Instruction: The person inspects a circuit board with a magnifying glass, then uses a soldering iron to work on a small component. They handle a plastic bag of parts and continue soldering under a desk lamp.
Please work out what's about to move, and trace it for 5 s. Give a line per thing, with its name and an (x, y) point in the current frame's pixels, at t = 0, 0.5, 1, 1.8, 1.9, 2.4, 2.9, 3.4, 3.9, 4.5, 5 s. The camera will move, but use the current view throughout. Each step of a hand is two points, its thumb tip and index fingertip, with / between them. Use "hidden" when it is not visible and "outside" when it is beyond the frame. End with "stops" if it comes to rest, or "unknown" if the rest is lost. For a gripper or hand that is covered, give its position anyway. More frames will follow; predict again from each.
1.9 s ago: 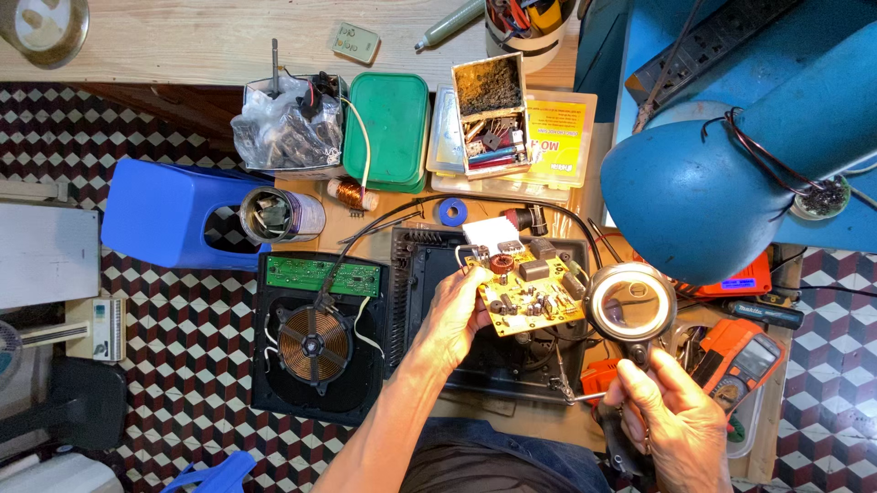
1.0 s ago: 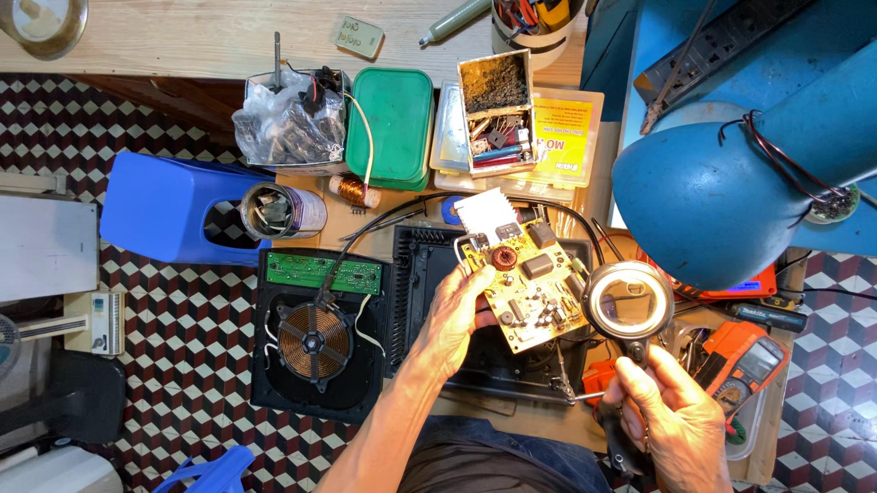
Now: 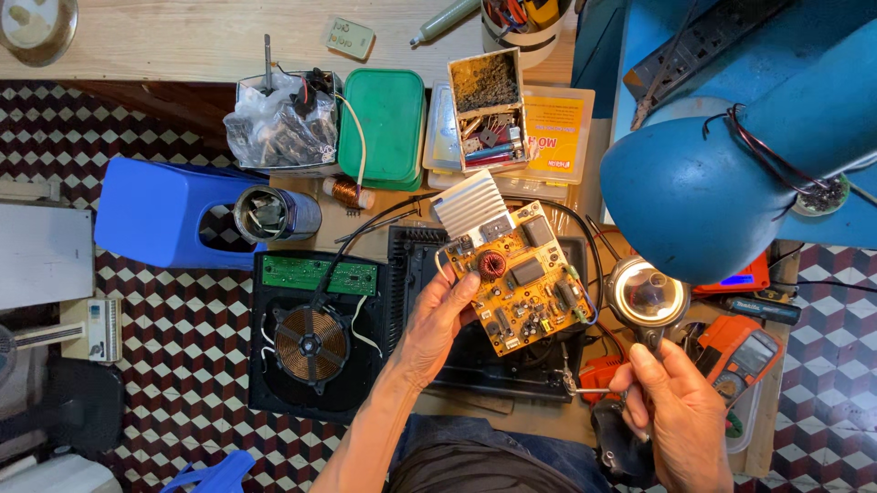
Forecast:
yellow circuit board with heat sink: (517, 274) (534, 277) (562, 295) (585, 372) (581, 372) (592, 375) (563, 319) (576, 305) (594, 320) (582, 341) (586, 340)
magnifying glass on a clip stand: (647, 294) (696, 321) (732, 332) (746, 290) (732, 289) (707, 280) (696, 308) (664, 305) (662, 308) (673, 313) (680, 307)
left hand: (473, 278)/(485, 257) (527, 317)/(526, 286) (560, 340)/(567, 316) (566, 303)/(584, 293) (571, 307)/(593, 304) (576, 350)/(586, 329) (547, 304)/(552, 287) (568, 298)/(567, 283) (570, 343)/(575, 318) (558, 324)/(562, 312) (539, 301)/(559, 299)
right hand: (641, 353)/(625, 341) (625, 338)/(594, 330) (642, 334)/(618, 322) (671, 329)/(636, 325) (662, 327)/(629, 324) (659, 306)/(633, 300) (693, 355)/(695, 339) (664, 370)/(685, 349) (667, 367)/(683, 343) (674, 373)/(682, 347) (685, 371)/(691, 343)

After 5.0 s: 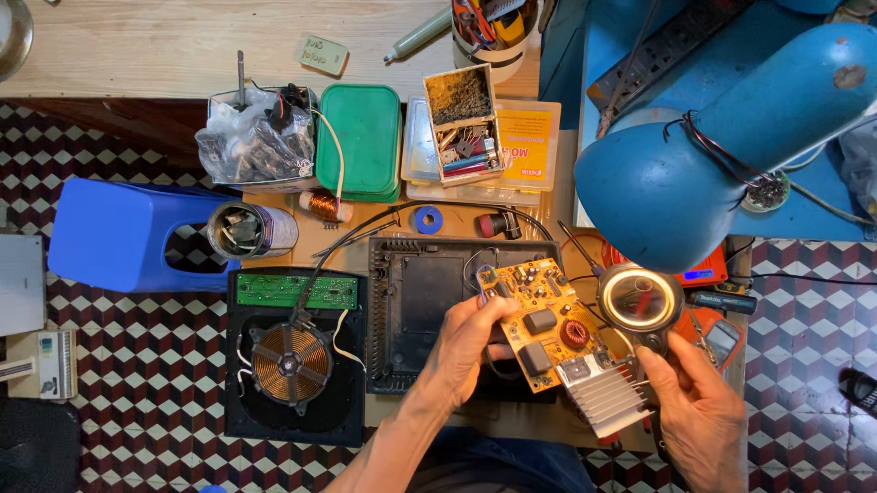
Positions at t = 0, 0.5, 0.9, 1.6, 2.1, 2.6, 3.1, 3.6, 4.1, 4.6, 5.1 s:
yellow circuit board with heat sink: (555, 334) (548, 338) (548, 340) (551, 343) (546, 346) (543, 346) (546, 357) (547, 359) (531, 307) (530, 292) (531, 284)
magnifying glass on a clip stand: (639, 300) (634, 298) (623, 300) (618, 297) (613, 295) (610, 296) (563, 324) (562, 325) (627, 289) stops
left hand: (510, 300)/(528, 297) (493, 293)/(505, 296) (496, 294)/(504, 298) (501, 295)/(508, 299) (502, 295)/(505, 302) (502, 295)/(509, 299) (504, 298)/(508, 311) (499, 297)/(509, 307) (507, 320)/(507, 296) (508, 318)/(510, 289) (510, 315)/(516, 278)
right hand: (646, 358)/(650, 332) (644, 361)/(650, 332) (639, 363)/(647, 332) (637, 361)/(645, 325) (632, 360)/(637, 326) (630, 358)/(637, 323) (608, 378)/(601, 338) (607, 380)/(602, 340) (632, 343)/(620, 332) (641, 327)/(618, 318) (638, 330)/(611, 325)

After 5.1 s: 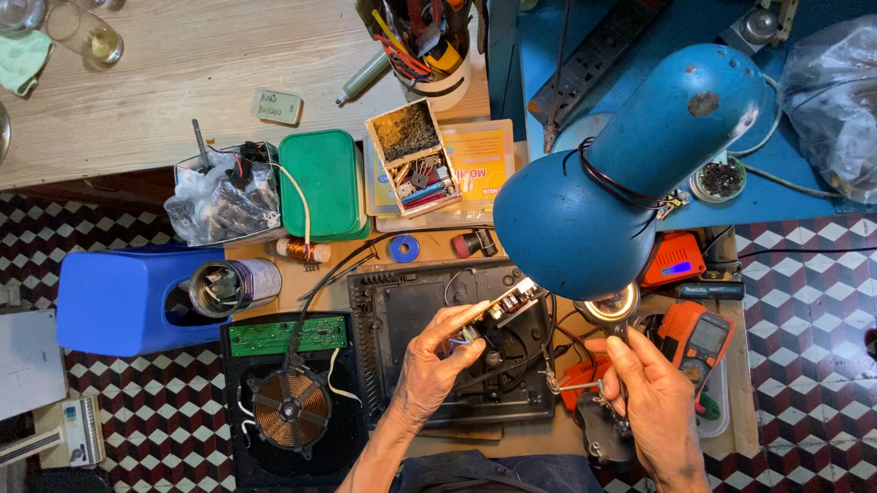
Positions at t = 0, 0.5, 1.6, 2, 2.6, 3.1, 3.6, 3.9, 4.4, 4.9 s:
yellow circuit board with heat sink: (500, 312) (500, 327) (504, 319) (511, 311) (519, 306) (520, 308) (519, 307) (515, 307) (520, 308) (525, 314)
magnifying glass on a clip stand: (607, 301) (598, 305) (580, 306) (586, 306) (591, 301) (593, 301) (590, 303) (592, 305) (602, 302) (611, 301)
left hand: (482, 346)/(485, 307) (451, 329)/(485, 314) (463, 307)/(481, 296) (474, 289)/(495, 280) (490, 260)/(494, 261) (505, 251)/(510, 242) (503, 254)/(502, 257) (505, 254)/(503, 258) (513, 258)/(514, 247) (515, 267)/(520, 246)
right hand: (615, 345)/(591, 342) (599, 321)/(581, 306) (585, 336)/(564, 323) (593, 340)/(568, 330) (600, 344)/(575, 335) (602, 340)/(574, 331) (598, 341)/(574, 335) (601, 340)/(574, 333) (609, 338)/(584, 334) (618, 339)/(593, 335)

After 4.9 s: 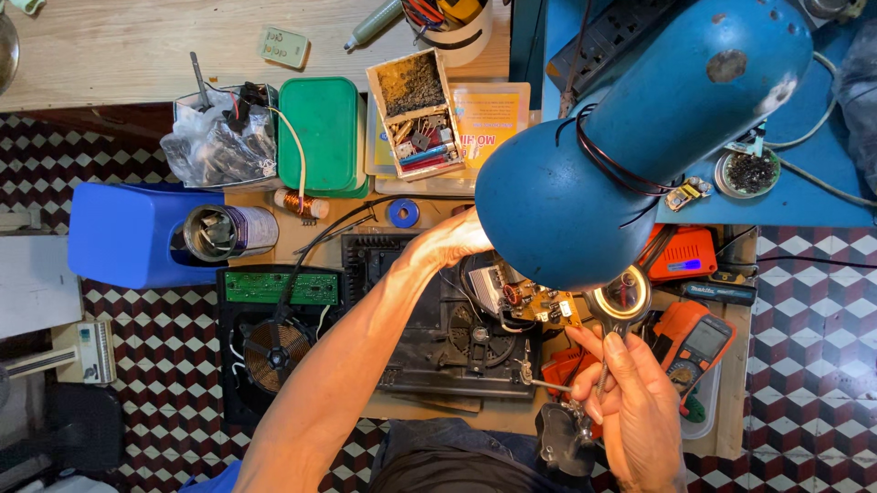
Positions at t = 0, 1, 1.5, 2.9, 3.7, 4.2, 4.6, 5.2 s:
yellow circuit board with heat sink: (525, 297) (524, 303) (525, 303) (521, 298) (467, 308) (471, 311) stops
magnifying glass on a clip stand: (619, 294) (630, 284) (631, 284) (632, 289) (632, 287) (606, 320) (655, 322) (651, 303)
left hand: (521, 246)/(530, 223) (502, 247)/(517, 216) (521, 232)/(517, 213) (513, 262)/(512, 257) (434, 295)/(439, 284) (428, 294)/(430, 286) stops
right hand: (620, 337)/(595, 328) (626, 326)/(599, 325) (629, 327)/(605, 321) (631, 321)/(611, 320) (618, 323)/(616, 313) (584, 337)/(604, 316) (613, 331)/(632, 319) (600, 308)/(603, 298)

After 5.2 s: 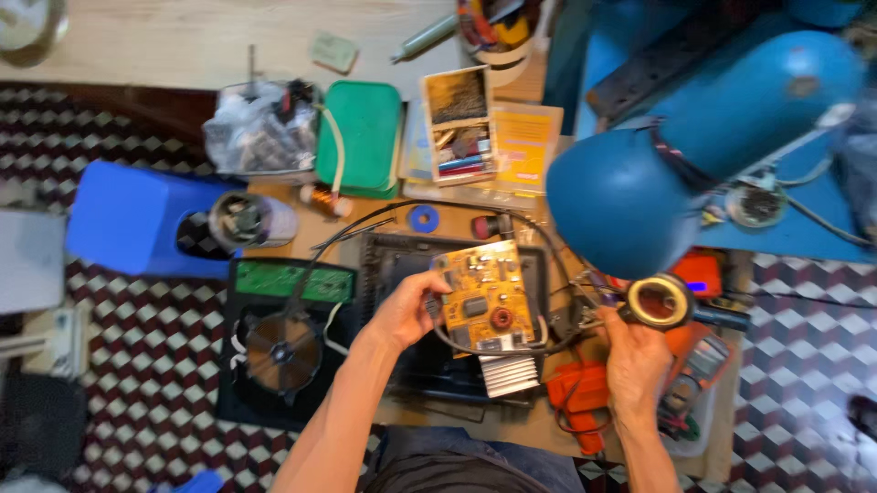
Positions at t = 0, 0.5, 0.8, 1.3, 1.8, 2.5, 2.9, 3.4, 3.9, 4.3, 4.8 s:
yellow circuit board with heat sink: (486, 304) (499, 309) (509, 310) (501, 295) (513, 300) (532, 329) (518, 339) (514, 349) (571, 321) (560, 323) (481, 323)
magnifying glass on a clip stand: (659, 303) outside hidden hidden outside hidden hidden (623, 52) stops
left hand: (444, 285)/(449, 278) (461, 287)/(473, 280) (481, 289)/(494, 279) (490, 268)/(503, 258) (488, 291)/(498, 279) (493, 342)/(497, 316) (480, 366)/(490, 336) (469, 380)/(488, 350) (442, 298)/(446, 292) (477, 289)/(476, 281) (431, 299)/(453, 306)
right hand: (609, 310)/(609, 302) (822, 366)/(801, 353) outside outside outside (520, 386)/(572, 323) (489, 395)/(535, 322) (484, 402)/(536, 325) (532, 350)/(598, 300) (531, 353)/(594, 292) (459, 355)/(491, 281)

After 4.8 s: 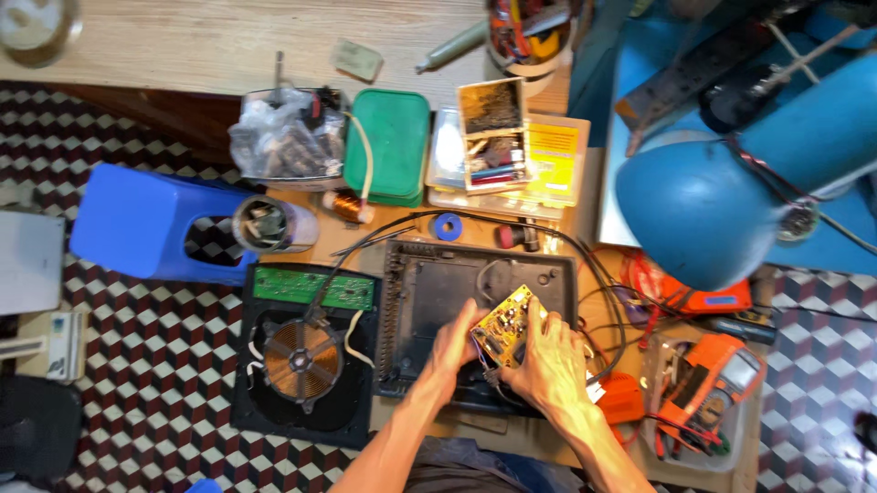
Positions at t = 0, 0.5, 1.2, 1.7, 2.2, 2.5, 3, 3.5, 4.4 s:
black plastic cooker base casing: (476, 326) (476, 326) (465, 327) (476, 320) (474, 320) (487, 335) (487, 335) (480, 321) (538, 379)
left hand: (471, 310)/(490, 318) (446, 351)/(454, 341) (363, 344)/(353, 330) (379, 348)/(381, 343) (380, 331)/(377, 318) (350, 252)/(357, 245) (396, 306)/(382, 292) (395, 293)/(385, 298) (439, 389)/(432, 380)
right hand: (504, 367)/(539, 293) (486, 371)/(512, 305) (527, 410)/(564, 382) (499, 381)/(537, 365) (529, 358)/(554, 347) (539, 361)/(558, 350) (613, 404)/(620, 395) (578, 342)/(564, 343) (640, 384)/(636, 384)

